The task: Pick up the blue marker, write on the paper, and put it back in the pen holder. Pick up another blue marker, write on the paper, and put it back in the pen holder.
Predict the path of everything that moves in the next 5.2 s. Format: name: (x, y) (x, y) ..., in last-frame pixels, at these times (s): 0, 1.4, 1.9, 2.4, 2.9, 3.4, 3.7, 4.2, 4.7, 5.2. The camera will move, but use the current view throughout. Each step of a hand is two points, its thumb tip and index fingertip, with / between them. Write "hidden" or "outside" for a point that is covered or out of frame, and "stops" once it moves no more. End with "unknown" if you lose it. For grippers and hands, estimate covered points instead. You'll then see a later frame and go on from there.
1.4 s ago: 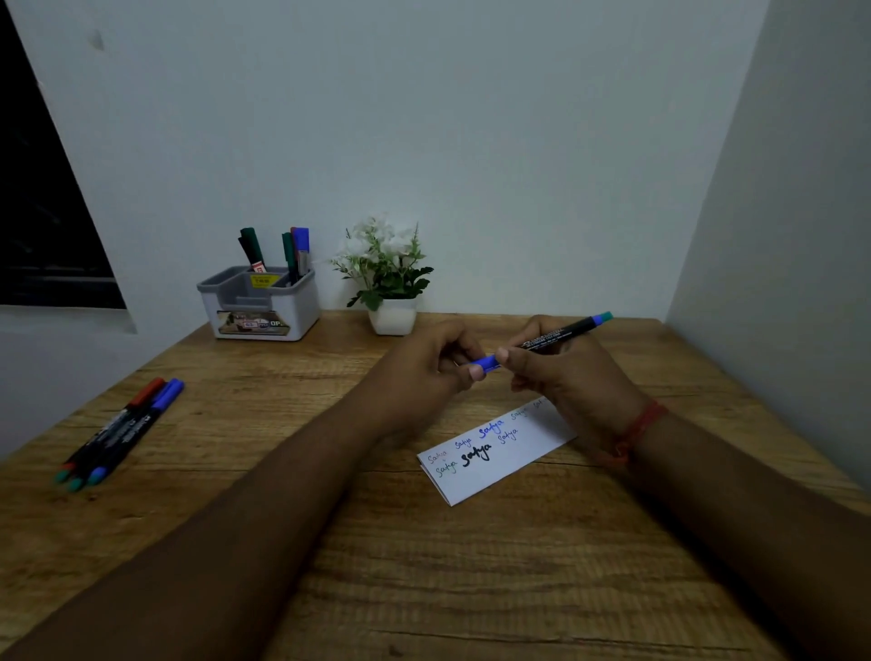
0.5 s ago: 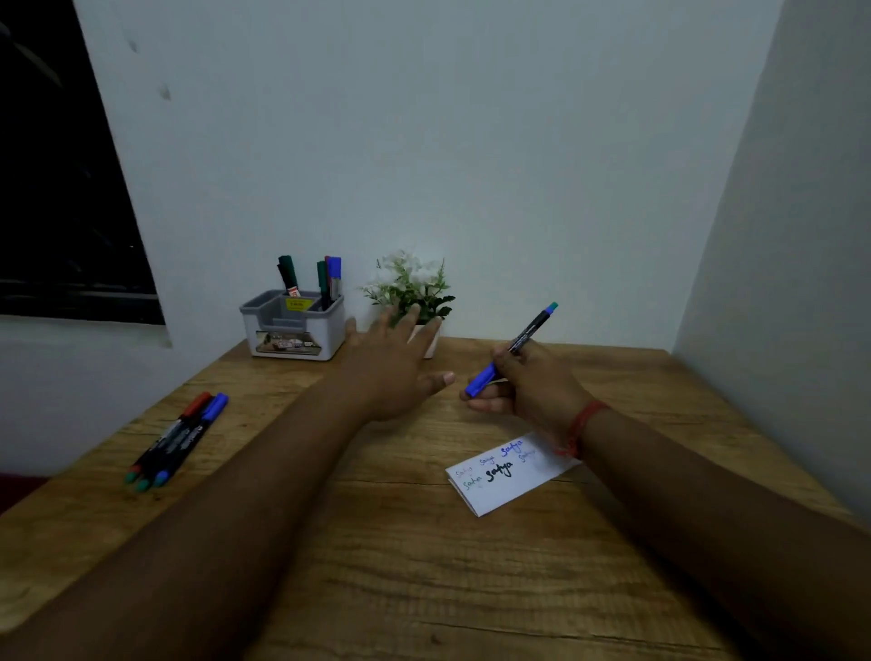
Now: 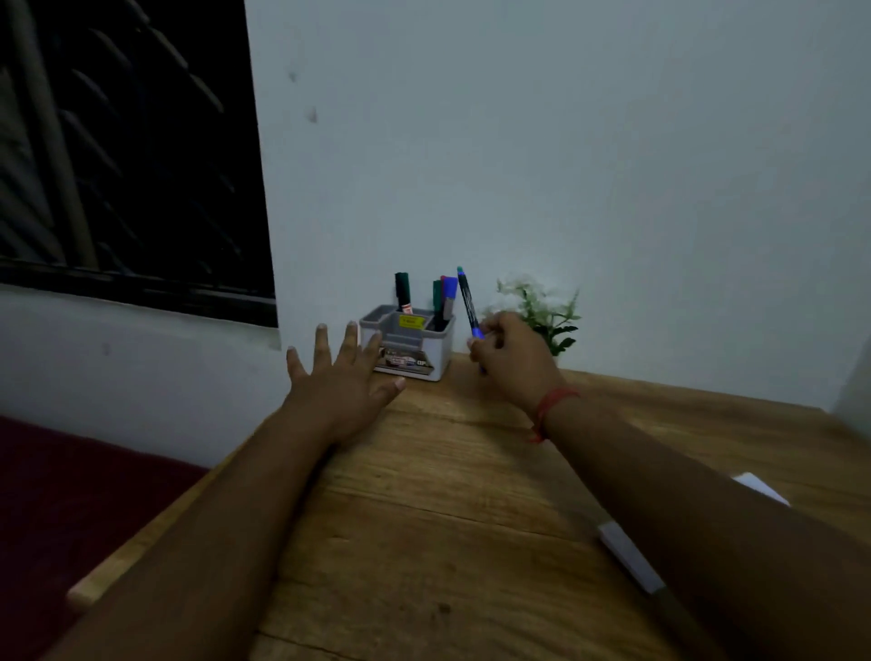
blue marker: (471, 313) (376, 312) stops
blue marker: (323, 455) (323, 455) (349, 445) (644, 384) (689, 419) (695, 409) (712, 410) (775, 416) (738, 410) (801, 452)
blue marker cap: (341, 423) (341, 423) (385, 398) (611, 349) (635, 414) (635, 419) (659, 419) (637, 437) (634, 462) (625, 463)
left hand: (404, 379)/(377, 330) (350, 399)/(338, 399) (390, 398)/(374, 404) (604, 335)/(599, 363) (614, 403)/(612, 413) (641, 422)/(634, 430) (667, 421)/(649, 425) (635, 431)/(620, 435) (638, 455)/(617, 443) (644, 464)/(602, 386)
right hand: (475, 339)/(479, 334) (396, 347)/(405, 334) (586, 449)/(588, 436) (634, 411)/(630, 401) (686, 396)/(698, 391) (658, 402)/(653, 407) (671, 394)/(670, 409) (745, 397)/(748, 407) (709, 391)/(708, 405) (726, 459)/(744, 450)

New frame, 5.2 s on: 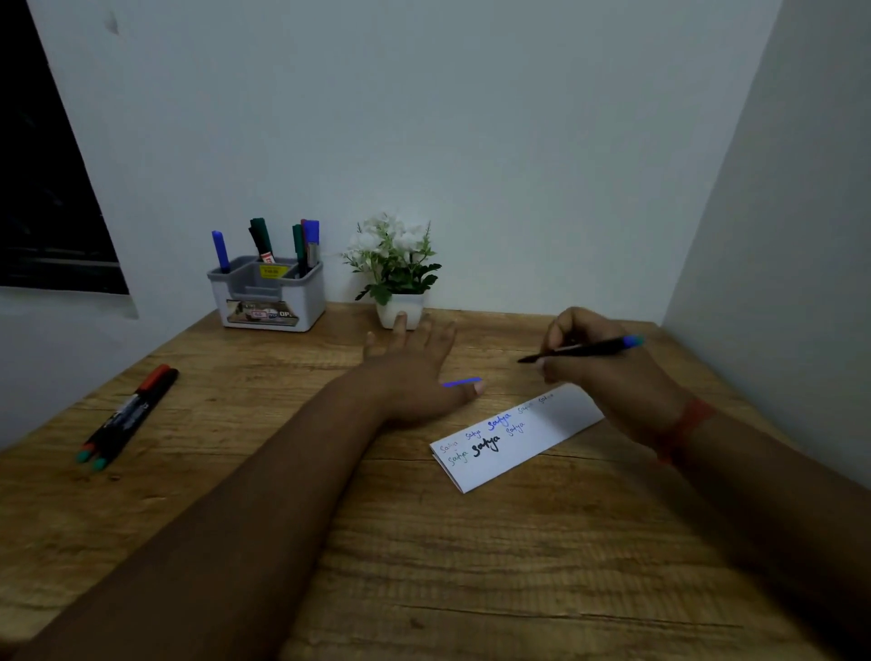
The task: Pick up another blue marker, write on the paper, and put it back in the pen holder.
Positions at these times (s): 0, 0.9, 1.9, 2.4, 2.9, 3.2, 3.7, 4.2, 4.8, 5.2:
blue marker: (582, 350) (600, 388) (595, 389) (599, 387) (600, 388) (599, 385) (610, 377) (609, 372) (609, 362) (598, 367)
blue marker cap: (460, 383) (460, 383) (460, 383) (460, 383) (460, 383) (460, 383) (460, 383) (464, 384) (497, 373) (509, 378)
left hand: (482, 383)/(454, 317) (501, 416)/(485, 332) (500, 415)/(483, 330) (500, 415)/(483, 332) (501, 416)/(482, 331) (501, 416)/(484, 332) (501, 416)/(482, 333) (477, 388)/(468, 336) (495, 380)/(502, 369) (505, 387)/(515, 375)
right hand: (539, 367)/(553, 357) (551, 416)/(550, 411) (548, 419)/(551, 417) (551, 414)/(556, 413) (554, 415)/(559, 413) (554, 408)/(557, 408) (560, 401)/(563, 400) (559, 373)/(557, 360) (558, 366)/(554, 364) (550, 377)/(556, 369)

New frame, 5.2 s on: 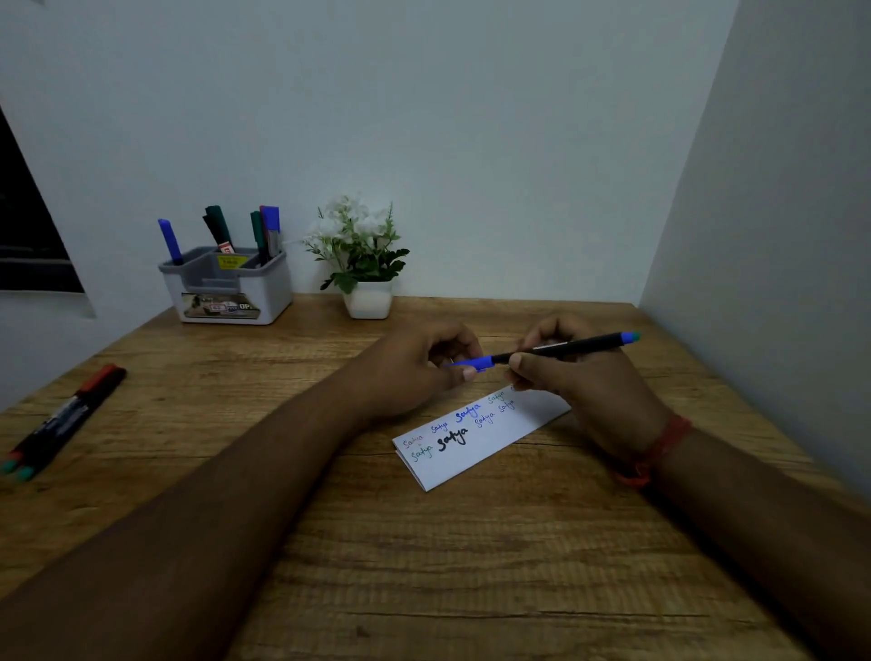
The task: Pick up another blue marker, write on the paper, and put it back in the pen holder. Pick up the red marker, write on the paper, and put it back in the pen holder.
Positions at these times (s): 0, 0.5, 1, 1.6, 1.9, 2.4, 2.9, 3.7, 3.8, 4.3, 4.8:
blue marker: (561, 349) (562, 349) (558, 328) (344, 293) (234, 225) (184, 231) (170, 254) stops
red marker: (57, 416) (57, 416) (57, 416) (57, 416) (57, 416) (57, 416) (57, 416) (85, 435) (100, 431) (141, 363) (370, 281)
blue marker cap: (472, 364) (498, 365) (501, 344) (326, 337) (285, 314) (222, 279) (166, 248) stops
red marker cap: (97, 379) (97, 379) (97, 379) hidden hidden hidden hidden (137, 368) (156, 366) (171, 339) (341, 241)
left hand: (471, 373)/(480, 360) (499, 374)/(499, 362) (481, 346)/(481, 318) (256, 335)/(236, 273) (169, 319)/(141, 265) (166, 329)/(137, 287) (149, 342)/(126, 322) (156, 372)/(130, 381) (178, 370)/(149, 376) (200, 341)/(168, 352) (370, 238)/(363, 246)
right hand: (516, 361)/(522, 353) (510, 348)/(529, 367) (530, 318)/(521, 340) (325, 320)/(341, 305) (253, 240)/(257, 238) (201, 216)/(202, 213) (196, 221)/(172, 197) (277, 371)/(254, 350) (302, 377)/(281, 357) (368, 386)/(350, 371) (405, 316)/(400, 308)

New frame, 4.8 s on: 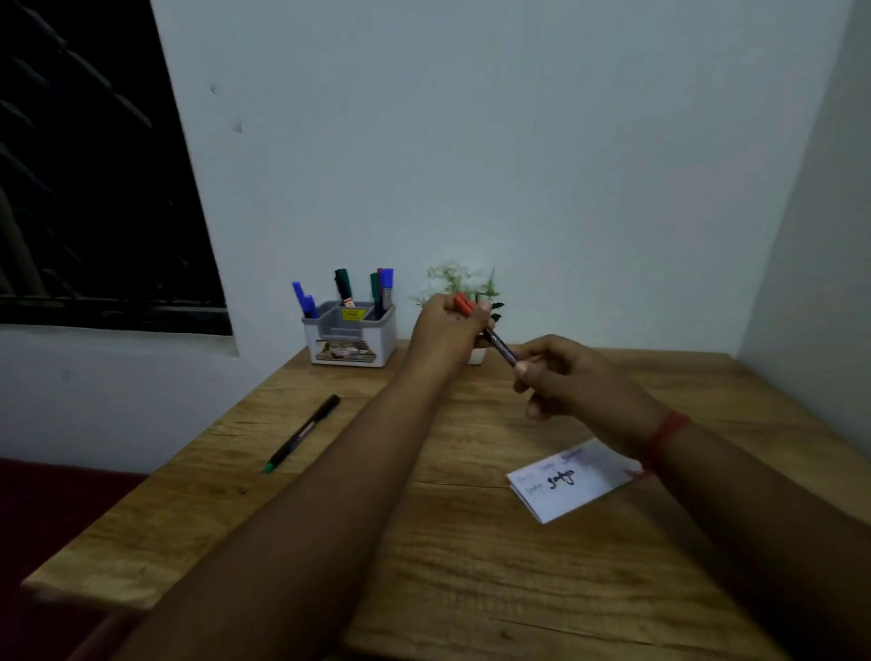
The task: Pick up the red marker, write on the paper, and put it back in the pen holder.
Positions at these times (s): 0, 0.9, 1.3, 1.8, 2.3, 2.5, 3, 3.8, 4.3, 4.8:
red marker: (494, 339) (620, 371) (642, 372) (637, 368) (674, 389) (701, 404) (693, 417) stops
red marker cap: (465, 305) (584, 387) (555, 406) (548, 420) (538, 422) stops
left hand: (486, 300)/(476, 306) (586, 389)/(572, 396) (554, 403)/(547, 403) (553, 409)/(529, 380) (557, 429)/(527, 358) (564, 446)/(535, 369) (568, 456)/(537, 372) stops
right hand: (519, 367)/(513, 360) (587, 358)/(593, 379) (617, 364)/(631, 379) (610, 354)/(611, 380) (628, 406)/(627, 395) (649, 420)/(644, 415) (642, 442)/(639, 437) (640, 442)/(643, 439) (642, 439)/(644, 439) (646, 436)/(648, 438)

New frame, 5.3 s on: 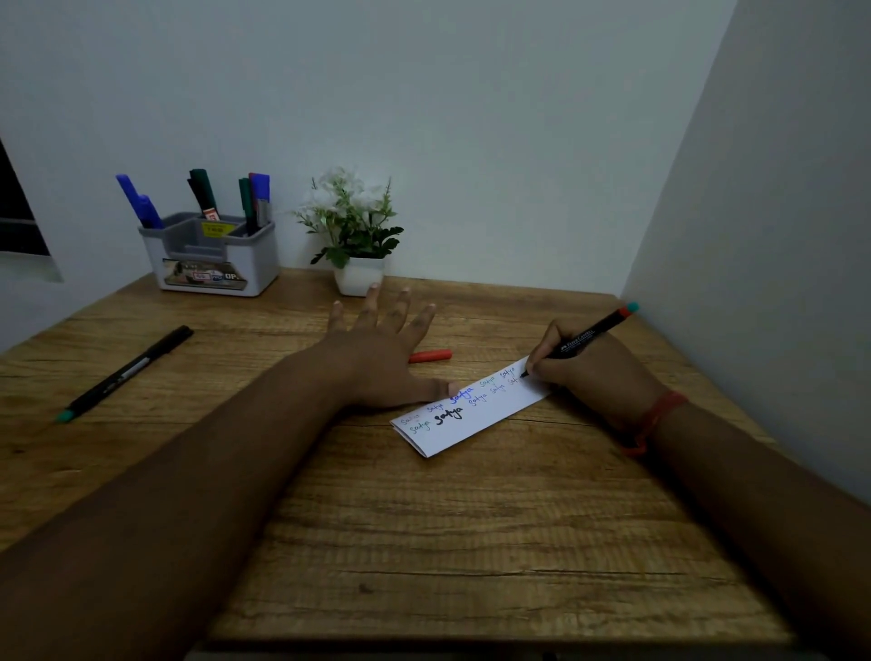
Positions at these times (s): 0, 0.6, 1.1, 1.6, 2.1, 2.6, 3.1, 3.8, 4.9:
red marker: (581, 339) (588, 333) (552, 310) (533, 300) (540, 289) (523, 300) (518, 295) (352, 252) hidden
red marker cap: (430, 356) (430, 356) (436, 355) (437, 348) (445, 324) (461, 325) (466, 324) (370, 287) hidden
left hand: (458, 389)/(434, 302) (458, 391)/(434, 304) (438, 346)/(426, 303) (430, 343)/(439, 342) (434, 316)/(455, 319) (448, 321)/(470, 327) (459, 317)/(479, 330) (299, 309)/(275, 250) (160, 324)/(154, 302)
right hand: (538, 367)/(540, 368) (542, 360)/(544, 361) (518, 318)/(515, 307) (492, 317)/(497, 309) (495, 299)/(498, 300) (478, 312)/(495, 310) (474, 304)/(492, 313) (369, 282)/(370, 277) (170, 193)/(153, 173)

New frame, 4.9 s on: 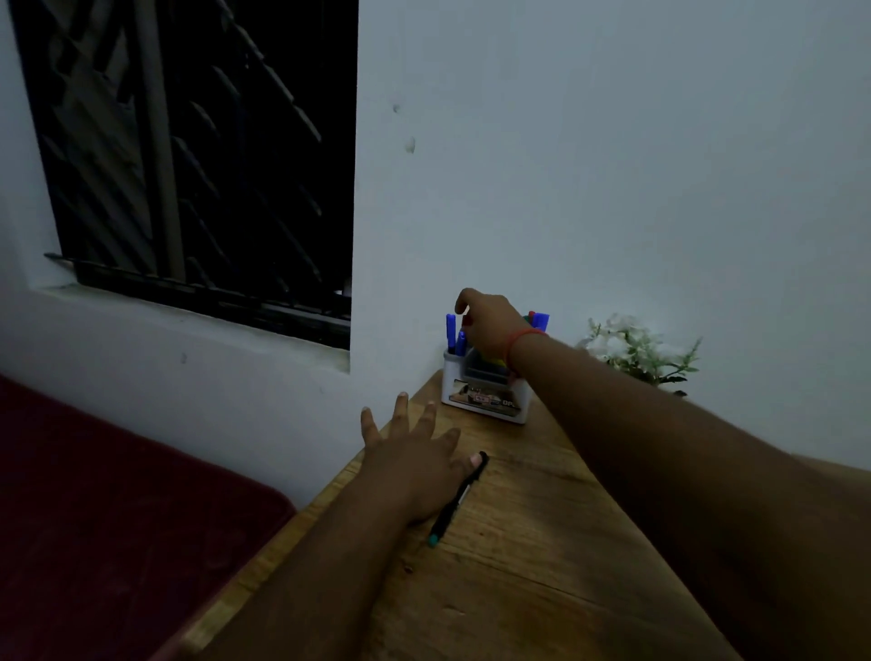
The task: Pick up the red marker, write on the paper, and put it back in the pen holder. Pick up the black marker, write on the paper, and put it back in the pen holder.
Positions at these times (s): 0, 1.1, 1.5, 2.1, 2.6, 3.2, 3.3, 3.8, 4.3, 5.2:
black marker: (457, 499) (589, 482) (842, 490) outside outside outside outside outside outside outside
black marker cap: (478, 465) (598, 469) (777, 437) (843, 533) outside (797, 567) (797, 570) (785, 570) (785, 570) hidden
left hand: (478, 454)/(457, 423) (591, 478)/(571, 479) (807, 460)/(796, 470) (817, 534)/(819, 528) outside/(867, 556) (793, 561)/(770, 554) (796, 564)/(770, 556) (795, 579)/(709, 467) (869, 608)/(798, 477) outside/(795, 492)
right hand: (476, 329)/(464, 311) (820, 546)/(798, 513) (864, 544)/(839, 508) (869, 525)/(853, 518) (855, 513)/outside outside outside outside outside outside

